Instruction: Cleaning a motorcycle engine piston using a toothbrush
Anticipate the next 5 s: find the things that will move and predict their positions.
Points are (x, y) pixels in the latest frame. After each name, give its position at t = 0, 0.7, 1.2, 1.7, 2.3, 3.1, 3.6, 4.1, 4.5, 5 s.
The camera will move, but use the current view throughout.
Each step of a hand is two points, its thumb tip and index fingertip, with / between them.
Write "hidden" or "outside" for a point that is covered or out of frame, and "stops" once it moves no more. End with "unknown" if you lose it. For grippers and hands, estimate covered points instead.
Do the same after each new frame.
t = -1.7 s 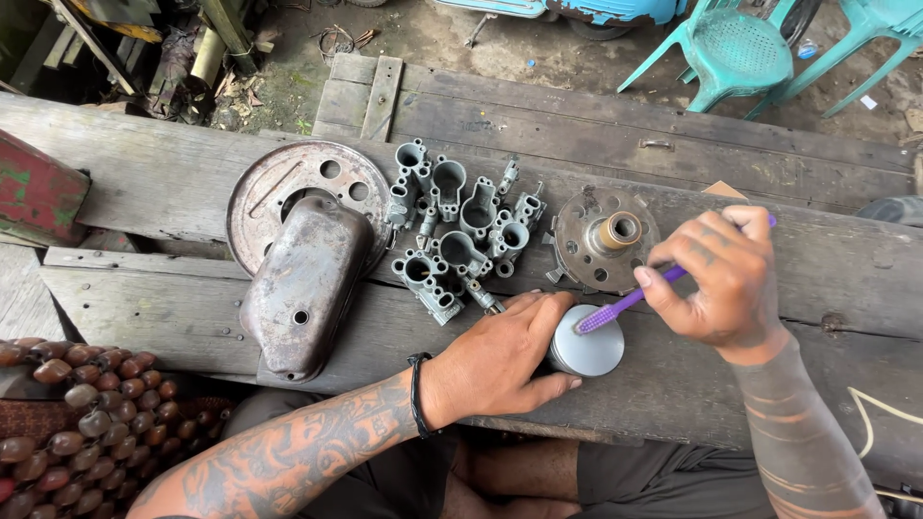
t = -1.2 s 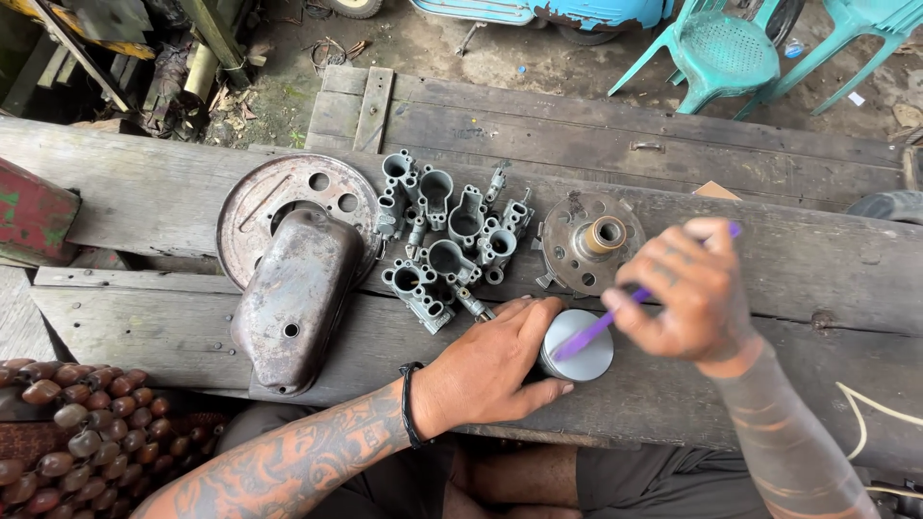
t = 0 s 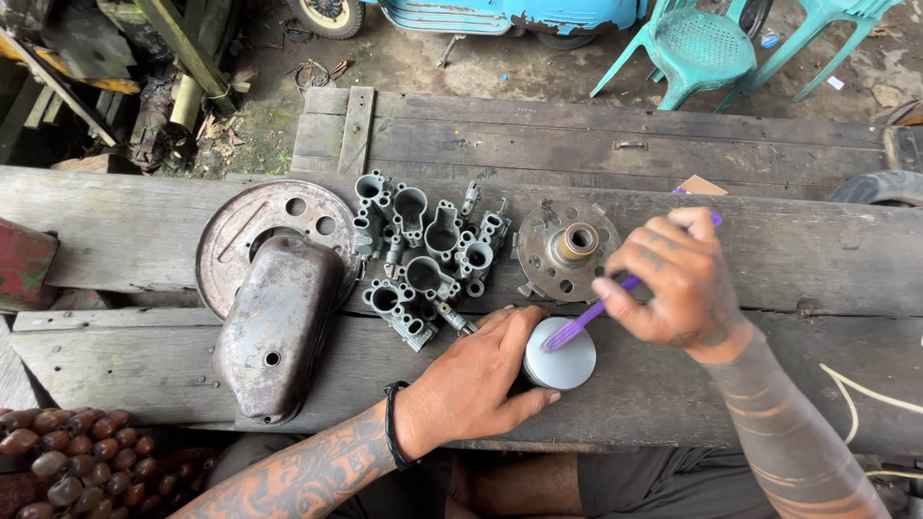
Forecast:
purple toothbrush: (630, 283) (639, 280) (613, 311) (613, 305) (615, 295) (620, 288) (594, 323) (608, 310) (612, 308) (639, 276)
right hand: (596, 277)/(614, 276) (599, 277)/(616, 278) (584, 299)/(602, 297) (578, 301)/(595, 298) (580, 293)/(596, 292) (585, 286)/(601, 289) (562, 313)/(582, 310) (575, 302)/(593, 304) (578, 301)/(594, 301) (602, 271)/(614, 280)

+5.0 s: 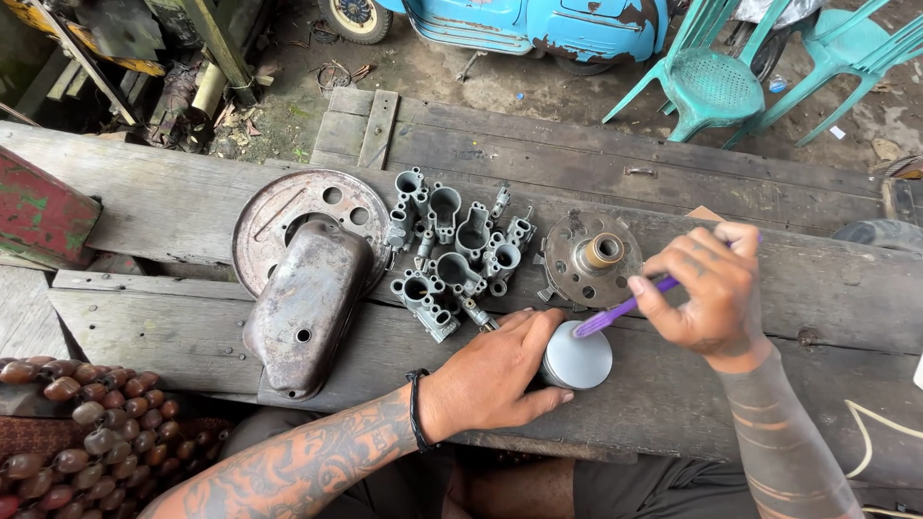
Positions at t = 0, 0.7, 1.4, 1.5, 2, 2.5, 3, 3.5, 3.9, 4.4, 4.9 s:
purple toothbrush: (665, 284) (630, 316) (656, 293) (627, 325) (625, 328) (645, 303) (667, 288) (667, 283) (661, 290) (645, 305) (621, 331)
right hand: (629, 276)/(639, 286) (601, 306)/(616, 309) (621, 284)/(634, 291) (598, 312)/(614, 313) (596, 317)/(611, 313) (612, 297)/(627, 302) (631, 281)/(648, 293) (633, 277)/(649, 288) (624, 286)/(644, 296) (611, 300)/(629, 306) (593, 319)/(614, 322)

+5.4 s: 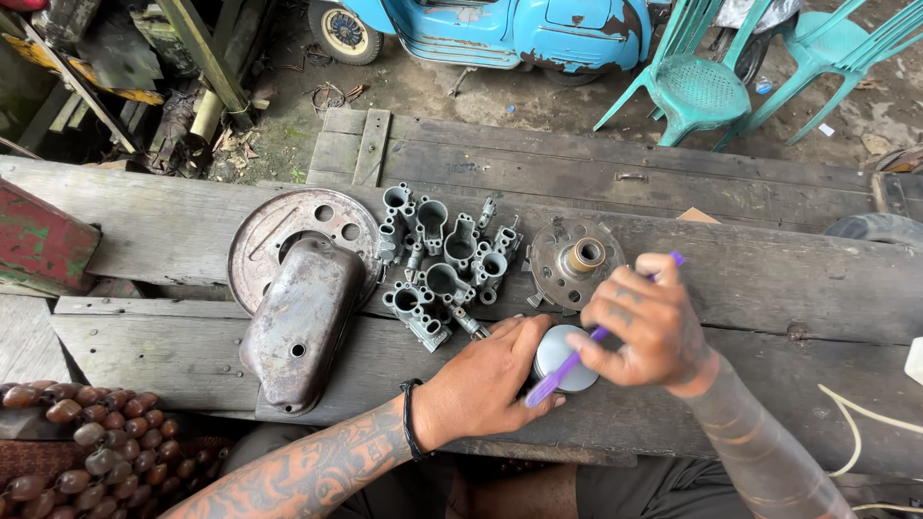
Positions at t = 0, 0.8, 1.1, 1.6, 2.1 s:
purple toothbrush: (603, 332) (608, 320) (614, 315) (609, 316) (638, 286)
right hand: (577, 326)/(593, 323) (580, 317)/(595, 314) (586, 312)/(600, 308) (582, 310)/(598, 306) (602, 284)/(617, 286)

